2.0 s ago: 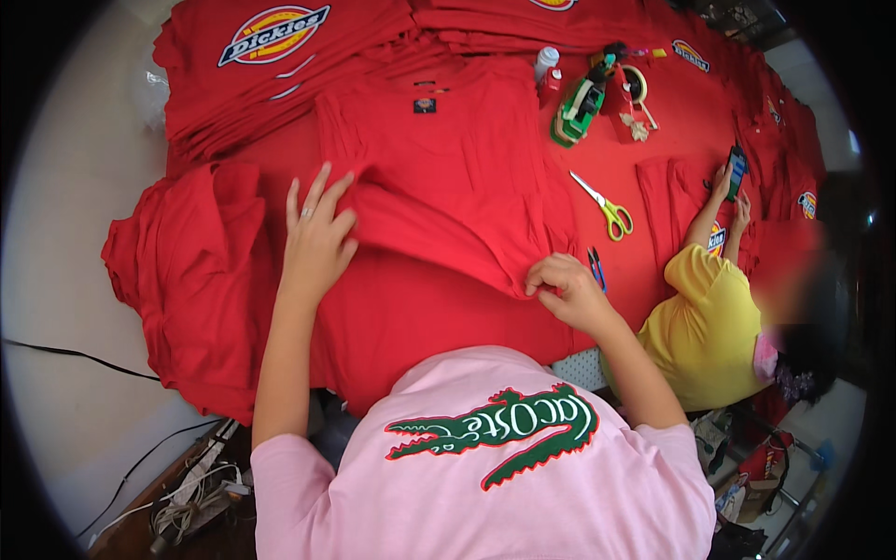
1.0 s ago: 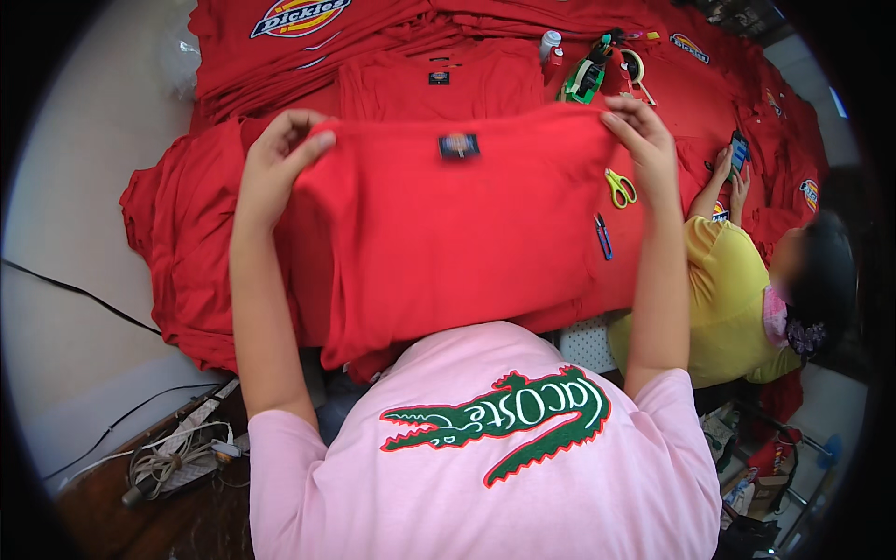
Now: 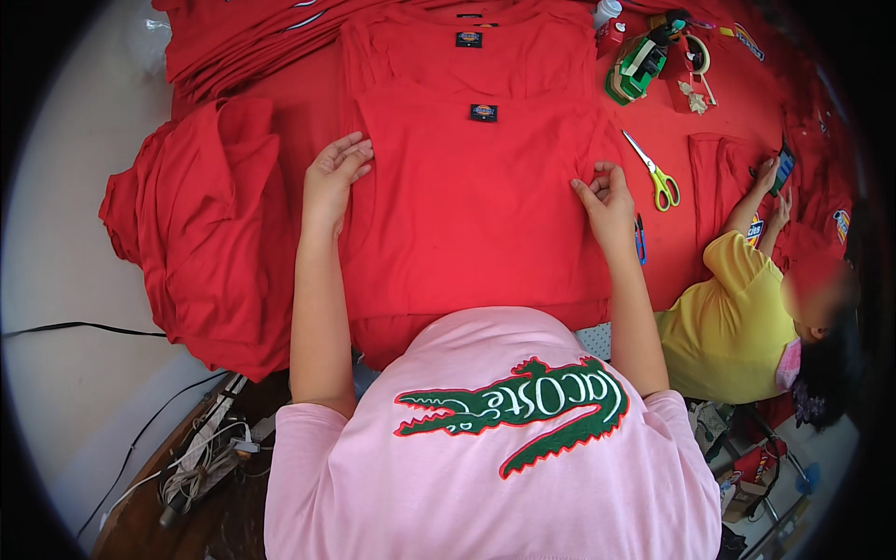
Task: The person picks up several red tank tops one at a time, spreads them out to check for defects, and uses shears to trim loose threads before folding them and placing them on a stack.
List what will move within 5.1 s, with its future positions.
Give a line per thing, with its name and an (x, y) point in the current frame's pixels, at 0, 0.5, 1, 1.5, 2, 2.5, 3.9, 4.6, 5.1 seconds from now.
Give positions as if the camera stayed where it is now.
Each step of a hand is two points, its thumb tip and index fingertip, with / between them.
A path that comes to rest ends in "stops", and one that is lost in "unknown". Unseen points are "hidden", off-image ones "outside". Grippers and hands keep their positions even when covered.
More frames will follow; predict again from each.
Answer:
red tank top: (476, 217) (479, 221) (484, 221) (511, 228) (547, 457) (523, 355) (475, 162) (480, 136) (469, 123)
left hand: (361, 148)/(362, 136) (390, 210)/(376, 187) (353, 250)/(359, 250) (357, 288)/(347, 276) (253, 409)/(238, 359) (87, 318)/(87, 250) (352, 291)/(340, 277) (359, 231)/(361, 221) (405, 213)/(414, 204)
right hand: (577, 180)/(595, 170) (585, 214)/(592, 222) (585, 257)/(597, 247) (604, 282)/(608, 268) (705, 491)/(703, 482) (829, 284)/(821, 252) (621, 247)/(621, 236) (624, 190)/(627, 180) (591, 198)/(591, 177)

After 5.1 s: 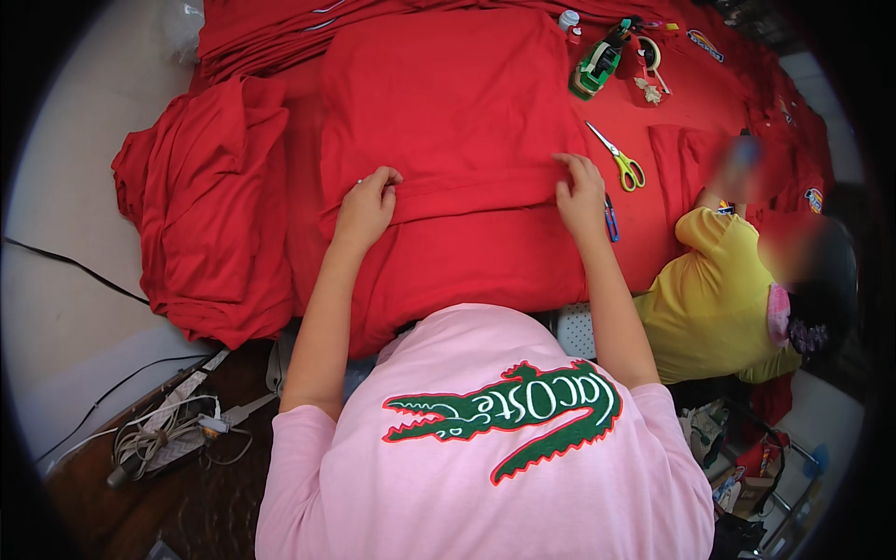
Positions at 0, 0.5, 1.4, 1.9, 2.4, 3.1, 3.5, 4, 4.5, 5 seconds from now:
red tank top: (448, 112) (434, 97) (422, 104) (450, 90) (454, 76) (449, 70) (447, 69) stops
yellow-handled scissors: (620, 160) (620, 160) (620, 173) (520, 236) (511, 221) (510, 210) (510, 210) (504, 203) (504, 205) (501, 199)
left hand: (390, 192)/(398, 185) (425, 228)/(421, 186) (419, 238)/(420, 220) (481, 211)/(466, 150) (485, 203)/(464, 132) (482, 187)/(459, 125) (479, 176)/(453, 121) (471, 174)/(443, 120) (467, 171)/(435, 119) (466, 162)/(445, 119)
right hand: (559, 178)/(558, 158) (538, 98)/(542, 53) (615, 198)/(606, 196) (532, 275)/(547, 256) (524, 262)/(537, 244) (519, 247)/(535, 235) (523, 245)/(533, 236) (510, 238)/(529, 228) (512, 241)/(526, 233) (506, 232)/(526, 224)

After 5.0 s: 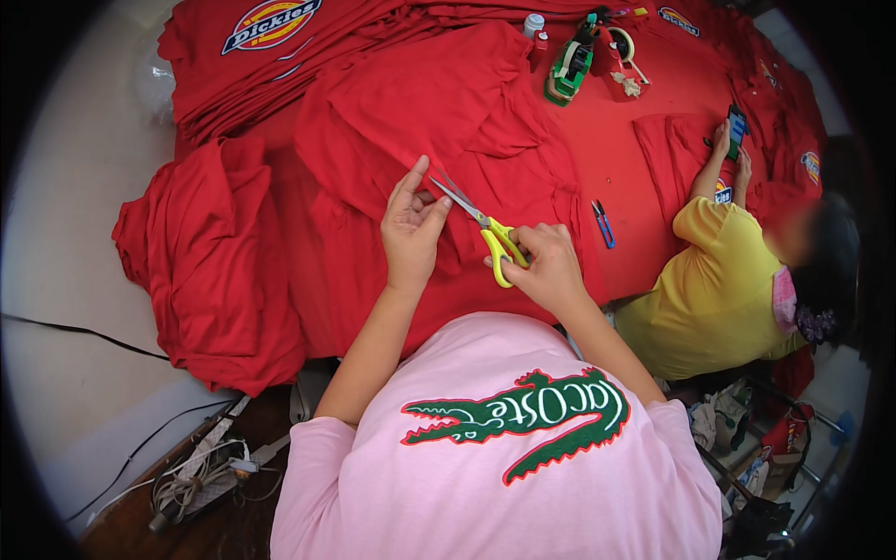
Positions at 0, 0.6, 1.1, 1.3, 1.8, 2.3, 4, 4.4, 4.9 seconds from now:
red tank top: (409, 106) (407, 106) (406, 103) (406, 103) (405, 104) (404, 106) (411, 128) (427, 159) (421, 142)
yellow-handled scissors: (489, 227) (488, 223) (483, 215) (485, 215) (481, 216) (484, 217) (624, 206) (629, 212) (629, 224)
left hand: (447, 199)/(421, 157) (450, 199)/(419, 156) (452, 200)/(421, 154) (449, 197)/(417, 153) (447, 197)/(424, 156) (436, 189)/(413, 156) (493, 262)/(533, 220) (461, 306)/(471, 296) (420, 242)/(395, 215)
right hand: (497, 262)/(516, 250) (500, 256)/(515, 251) (491, 253)/(512, 244) (495, 250)/(511, 245) (488, 253)/(511, 245) (493, 253)/(509, 250) (615, 220)/(630, 230) (595, 225)/(614, 216) (451, 209)/(437, 209)

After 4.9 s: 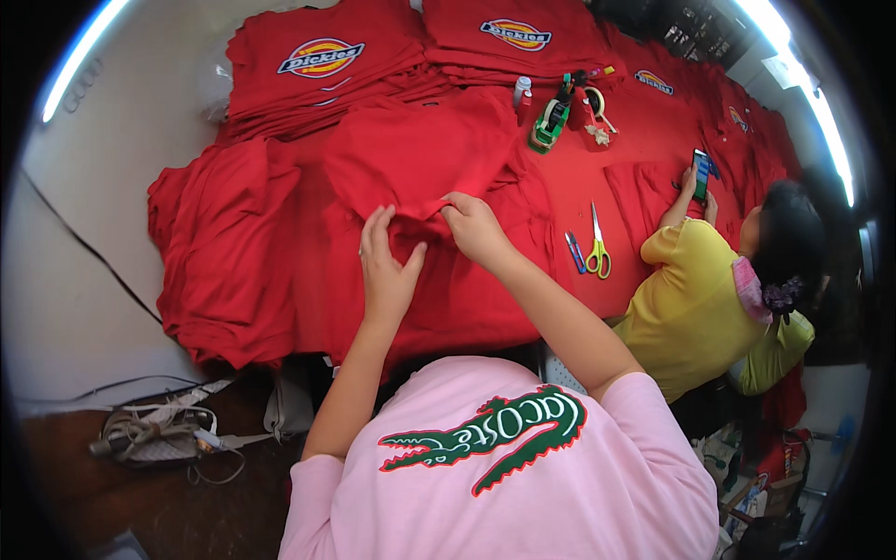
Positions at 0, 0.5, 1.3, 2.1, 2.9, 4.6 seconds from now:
red tank top: (420, 168) (485, 297) (397, 305) (530, 331) (518, 369) (471, 76)
left hand: (411, 239)/(394, 213) (452, 264)/(475, 264) (265, 465)/(286, 368) (503, 319)/(467, 256) (426, 449)/(421, 428) unknown
right hand: (439, 215)/(428, 216) (524, 327)/(576, 201) (530, 315)/(525, 299) (685, 360)/(617, 334) (602, 323)/(598, 314) (820, 139)/(815, 118)

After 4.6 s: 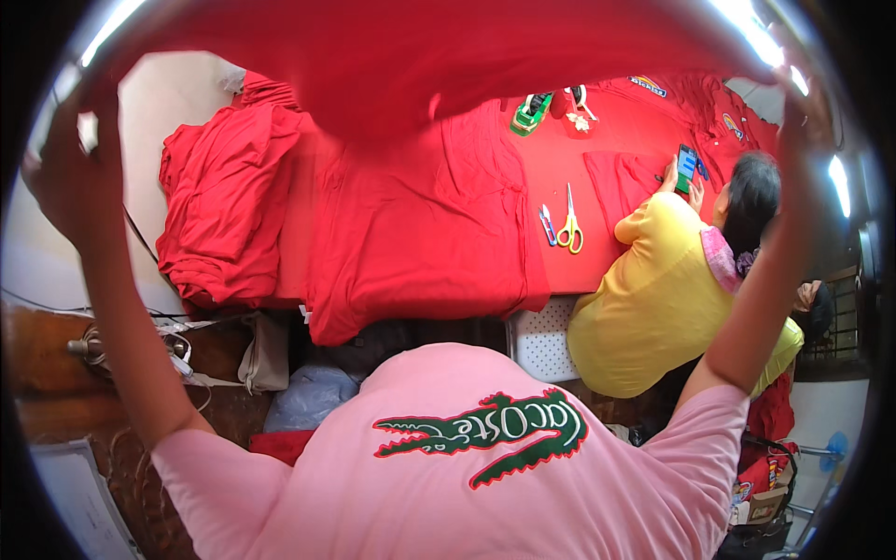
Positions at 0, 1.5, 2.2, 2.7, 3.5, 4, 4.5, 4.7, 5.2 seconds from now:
red tank top: (434, 49) (420, 185) (443, 204) (444, 212) (439, 222) (454, 207) (445, 210) (441, 212) (437, 214)
small red squeeze bottle: (501, 95) (501, 95) (501, 95) (501, 95) (501, 95) (501, 95) (494, 137) (490, 157) (480, 214)
left hand: (112, 92)/(100, 77) (332, 273)/(316, 261) (354, 308)/(364, 285) (403, 246)/(407, 219) (384, 174)/(371, 151) (382, 190)/(370, 162) (412, 321)/(423, 317) (390, 336)/(398, 337) (405, 321)/(405, 310)
right hand: (763, 82)/(752, 59) (500, 240)/(505, 226) (562, 260)/(555, 253) (429, 230)/(414, 204) (461, 152)/(467, 126) (531, 189)/(543, 169) (507, 90)/(525, 92) (508, 82)/(522, 85) (477, 225)/(479, 205)

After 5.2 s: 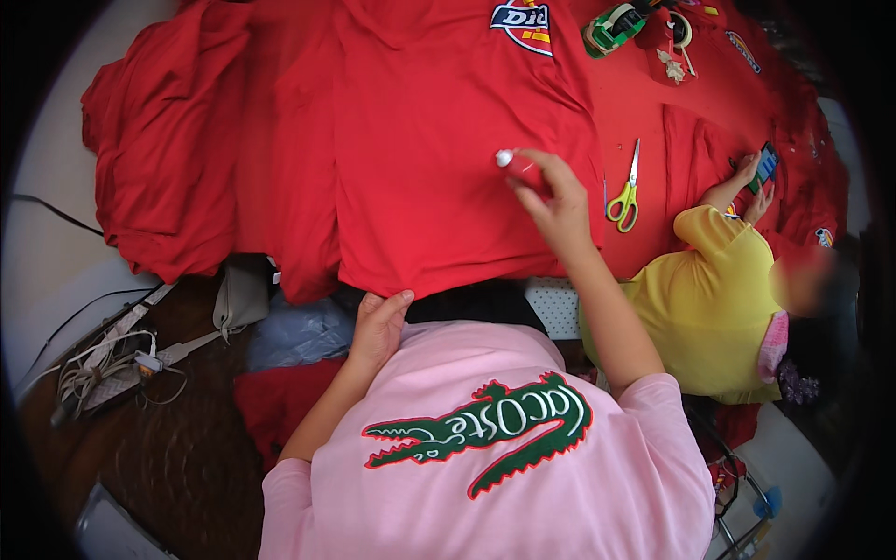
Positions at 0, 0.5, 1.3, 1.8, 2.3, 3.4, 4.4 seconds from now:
red tank top: (455, 133) (458, 125) (460, 123) (456, 117) (463, 123) (469, 95) (446, 62)
small red squeeze bottle: (524, 171) (538, 191) (478, 203) (518, 181) (626, 120) (639, 126) (639, 126)
left hand: (397, 289)/(399, 269) (436, 216)/(434, 202) (420, 219)/(426, 204) (417, 221)/(422, 203) (424, 220)/(425, 206) (353, 129)/(376, 132) (418, 108)/(434, 112)
right hand: (515, 181)/(524, 154) (528, 191)/(537, 172) (490, 207)/(466, 188) (515, 191)/(520, 162) (614, 123)/(635, 120) (355, 172)/(368, 161) (394, 112)/(413, 119)

